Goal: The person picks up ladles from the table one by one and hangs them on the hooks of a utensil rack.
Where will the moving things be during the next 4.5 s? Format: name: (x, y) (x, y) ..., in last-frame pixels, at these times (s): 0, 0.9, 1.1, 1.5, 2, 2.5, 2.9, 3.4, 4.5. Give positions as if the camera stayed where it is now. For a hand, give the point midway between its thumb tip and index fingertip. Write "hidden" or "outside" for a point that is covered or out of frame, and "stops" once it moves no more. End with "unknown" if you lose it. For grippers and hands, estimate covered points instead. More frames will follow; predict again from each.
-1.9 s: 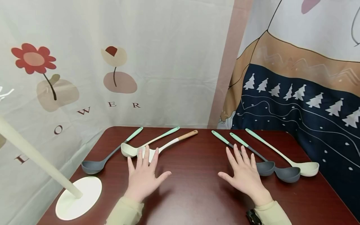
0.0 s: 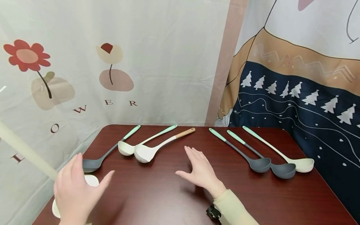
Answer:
white utensil rack: (29, 154) (29, 154) (29, 154) (29, 154) (33, 158) (33, 157) (34, 158) (47, 152) (96, 130)
left hand: (89, 164) (28, 149) (21, 147) (16, 144) (20, 137) (9, 128) (5, 127) (17, 118) (84, 107)
right hand: (176, 160) (160, 157) (159, 157) (152, 158) (146, 160) (140, 164) (137, 168) (131, 170) (128, 169)

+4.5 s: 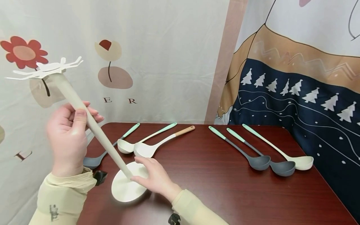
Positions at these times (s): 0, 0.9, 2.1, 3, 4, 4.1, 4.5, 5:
white utensil rack: (95, 129) (120, 126) (163, 123) (189, 116) (199, 113) stops
left hand: (83, 105) (112, 105) (157, 99) (189, 94) (201, 93) (201, 92) stops
right hand: (127, 167) (136, 171) (161, 158) (180, 148) (188, 143) stops

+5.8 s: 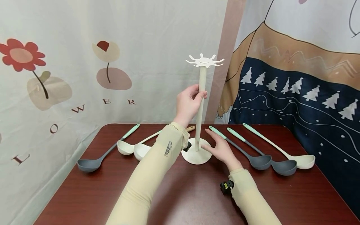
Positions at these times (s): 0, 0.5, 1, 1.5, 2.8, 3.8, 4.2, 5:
gray ladle with mint handle: (238, 148) (238, 148) (238, 148) (238, 148) (238, 148) (237, 144) (235, 141) (234, 134)
right hand: (199, 138) (208, 137) (213, 137) (216, 138) (224, 143) (228, 142) (227, 138) (229, 133)

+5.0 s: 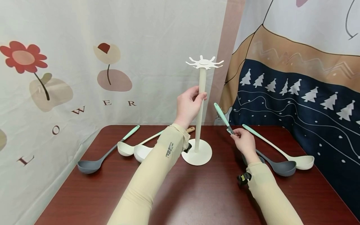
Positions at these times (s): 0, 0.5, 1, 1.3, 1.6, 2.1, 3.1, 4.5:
gray ladle with mint handle: (233, 134) (235, 131) (236, 124) (235, 118) (235, 114) (234, 105) (230, 98) (222, 101)
right hand: (228, 134) (231, 131) (231, 125) (230, 120) (229, 116) (228, 109) (223, 103) (215, 106)

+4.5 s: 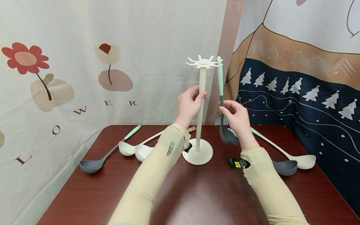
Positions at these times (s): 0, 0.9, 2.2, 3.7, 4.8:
gray ladle with mint handle: (222, 101) (217, 103) (213, 102) stops

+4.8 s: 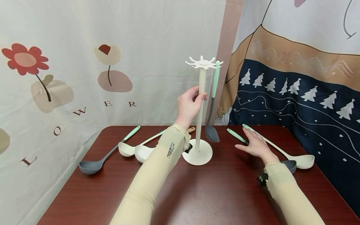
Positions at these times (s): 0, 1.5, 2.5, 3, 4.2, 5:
gray ladle with mint handle: (256, 151) (256, 151) (257, 151) (257, 151) (256, 144) (252, 138)
right hand: (235, 137) (246, 145) (252, 150) (251, 151) (248, 142) (246, 137)

